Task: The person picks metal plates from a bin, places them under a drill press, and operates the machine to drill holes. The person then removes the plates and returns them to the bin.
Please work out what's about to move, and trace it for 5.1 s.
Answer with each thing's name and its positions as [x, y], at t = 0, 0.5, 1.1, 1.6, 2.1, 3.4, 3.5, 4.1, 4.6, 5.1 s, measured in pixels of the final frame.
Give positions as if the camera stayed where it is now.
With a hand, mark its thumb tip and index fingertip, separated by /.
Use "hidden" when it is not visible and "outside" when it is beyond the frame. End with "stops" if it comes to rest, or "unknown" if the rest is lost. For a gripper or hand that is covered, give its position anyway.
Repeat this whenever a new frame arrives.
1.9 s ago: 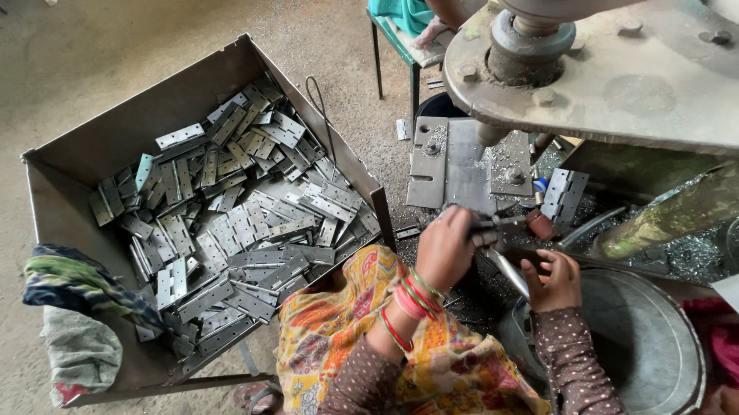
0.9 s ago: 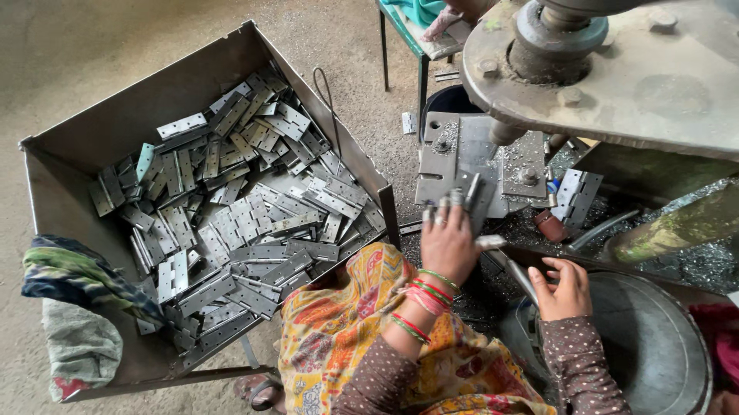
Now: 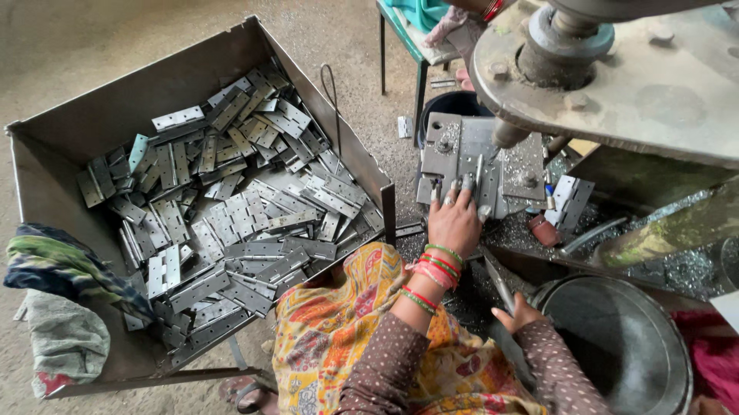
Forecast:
steel hinge plate: [478, 184] [476, 171] [481, 153] [482, 135] stops
steel hinge plate: hidden hidden hidden hidden hidden [394, 150] [439, 170] [456, 165] [457, 180] [444, 139]
metal drill press lever: [500, 286] [499, 288] [498, 285] [505, 283] [529, 272] [511, 268] [514, 269] [509, 262] stops
left hand: [478, 212]/[471, 203] [469, 202]/[467, 196] [476, 190]/[474, 182] [475, 176]/[474, 171] [399, 236]/[392, 215] [392, 192]/[393, 173] [432, 197]/[441, 173] [430, 174]/[438, 167] [438, 213]/[453, 191] [432, 205]/[434, 189]
right hand: [493, 306]/[514, 294] [492, 307]/[514, 294] [497, 306]/[514, 303] [501, 302]/[520, 301] [540, 279]/[541, 281] [527, 268]/[537, 265] [527, 268]/[536, 266] [522, 268]/[529, 263] [520, 272]/[527, 271] [521, 274]/[528, 271]

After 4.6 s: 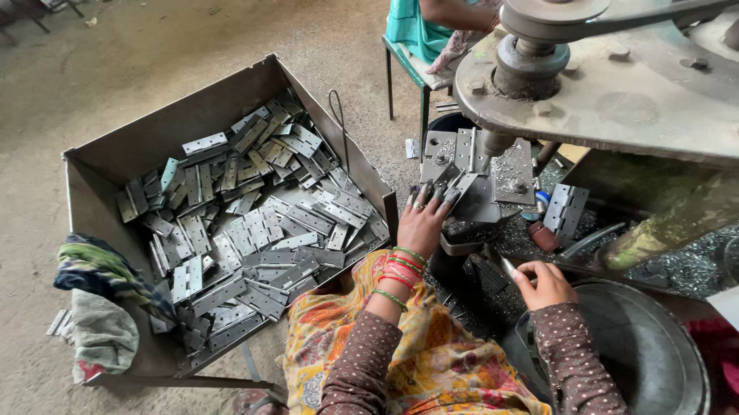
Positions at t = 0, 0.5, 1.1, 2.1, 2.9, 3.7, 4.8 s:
steel hinge plate: [453, 187] [436, 147] [445, 194] [465, 201] [469, 188] [468, 170] [470, 155]
metal drill press lever: [509, 269] [505, 267] [504, 266] [504, 268] [504, 276] [497, 286] [507, 275]
left hand: [436, 218]/[449, 197] [427, 207]/[428, 192] [428, 216]/[438, 198] [458, 234]/[466, 217] [461, 219]/[459, 204] [464, 199]/[461, 188] [463, 190]/[464, 190]
right hand: [515, 274]/[523, 273] [516, 275]/[523, 274] [517, 276]/[525, 272] [514, 278]/[525, 274] [505, 291]/[520, 281] [495, 303]/[513, 299] [504, 296]/[526, 296]

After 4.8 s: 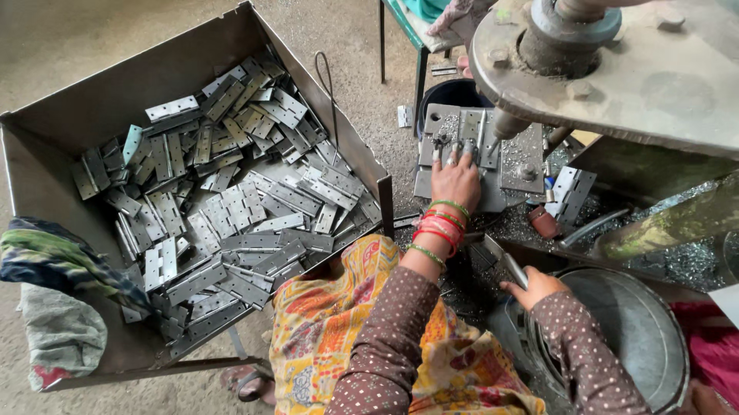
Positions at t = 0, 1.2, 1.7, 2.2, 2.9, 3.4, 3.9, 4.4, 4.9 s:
steel hinge plate: [479, 138] [495, 216] [446, 172] [482, 177] [481, 175] [482, 157] [481, 145] [481, 130] [480, 131]
metal drill press lever: [509, 264] [518, 268] [517, 264] [519, 263] [503, 277] [502, 278] [500, 277] [512, 265] [516, 268]
left hand: [470, 176]/[470, 176] [484, 234]/[485, 223] [477, 189]/[471, 160] [484, 207]/[473, 186] [475, 207]/[471, 195] [472, 191]/[470, 179] [479, 178]/[475, 175] [474, 178]/[474, 177] [459, 210]/[460, 188]
right hand: [506, 286]/[528, 285] [531, 255]/[549, 248] [532, 258]/[548, 251] [532, 259]/[543, 252] [501, 300]/[525, 290] [498, 299]/[514, 293] [500, 297]/[518, 295] [508, 285]/[529, 283] [511, 294]/[514, 295]

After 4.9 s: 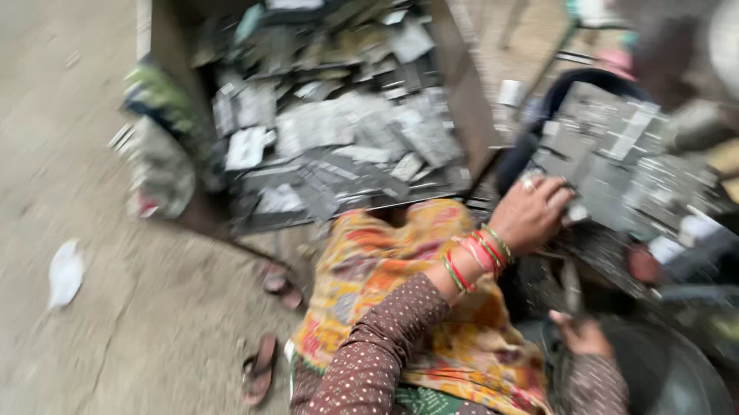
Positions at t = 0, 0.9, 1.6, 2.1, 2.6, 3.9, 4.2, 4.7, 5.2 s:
steel hinge plate: [632, 133] [632, 133] [632, 133] [632, 133] [632, 133] [632, 133] [632, 133] [611, 104] hidden
steel hinge plate: hidden hidden [374, 172] [549, 162] [575, 202] [575, 179] [579, 181] [585, 159] [583, 161]
metal drill press lever: [572, 292] [593, 286] [589, 293] [576, 271] [576, 275] [560, 280] [542, 295] [552, 286] [561, 282]
left hand: [553, 212]/[563, 191] [336, 186]/[342, 166] [369, 184]/[383, 164] [547, 192]/[568, 168] [553, 235]/[551, 206] [558, 214]/[555, 204] [557, 211]/[555, 200] [575, 189]/[569, 179] [569, 200]/[561, 190]
right hand: [557, 314]/[557, 316] [611, 284]/[622, 287] [603, 297]/[618, 304] [587, 288]/[601, 287] [583, 286]/[595, 284] [547, 305]/[570, 308] [527, 311]/[542, 316] [543, 301]/[563, 307] [547, 301]/[569, 304]

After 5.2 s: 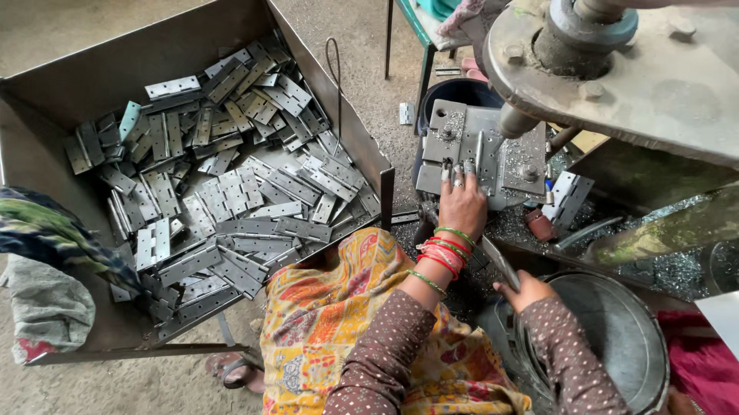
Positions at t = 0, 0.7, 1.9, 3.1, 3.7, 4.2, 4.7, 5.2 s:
steel hinge plate: [479, 157] [482, 146] [482, 130] [479, 204] [467, 182] [478, 175] [479, 176] [478, 152]
left hand: [479, 193]/[471, 186] [477, 184]/[474, 182] [467, 166]/[468, 166] [479, 201]/[467, 188] [473, 205]/[462, 182] [479, 204]/[471, 189] [474, 205]/[470, 196] [471, 199]/[468, 192]
right hand: [497, 288]/[516, 284] [495, 291]/[516, 287] [488, 291]/[506, 292] [520, 270]/[540, 264] [519, 276]/[535, 267] [501, 284]/[524, 271] [494, 296]/[515, 289] [487, 294]/[506, 286]

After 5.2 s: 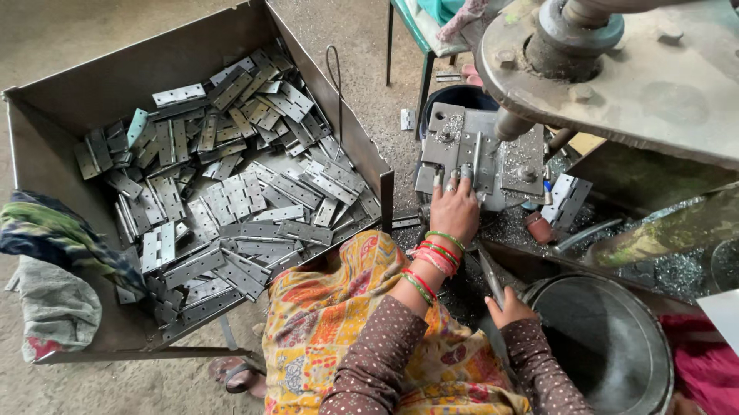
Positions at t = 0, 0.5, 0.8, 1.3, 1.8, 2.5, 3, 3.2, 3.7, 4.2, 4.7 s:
steel hinge plate: [477, 159] [484, 157] [485, 151] [485, 134] stops
steel hinge plate: hidden hidden hidden hidden hidden [317, 183] [336, 174] [430, 154] [463, 186] [478, 183] [478, 183]
metal drill press lever: [491, 278] [489, 289] [502, 278] [495, 280] [492, 270] [501, 266] [501, 263] [501, 264] [509, 272] [508, 274] [493, 288]
left hand: [469, 204]/[467, 197] [477, 191]/[473, 188] [476, 192]/[473, 189] [469, 204]/[469, 198] [324, 223]/[319, 205] [324, 199]/[331, 183] [331, 201]/[305, 188] [439, 219]/[447, 200] [465, 219]/[447, 195] [477, 210]/[469, 201] [473, 217]/[468, 207]
right hand: [487, 300]/[507, 292] [486, 304]/[503, 303] [495, 298]/[517, 296] [486, 299]/[503, 303] [502, 273]/[518, 272] [510, 279]/[527, 273] [510, 279]/[526, 269] [510, 278]/[525, 267] [509, 283]/[522, 273] [508, 284]/[522, 273] [483, 309]/[503, 297]

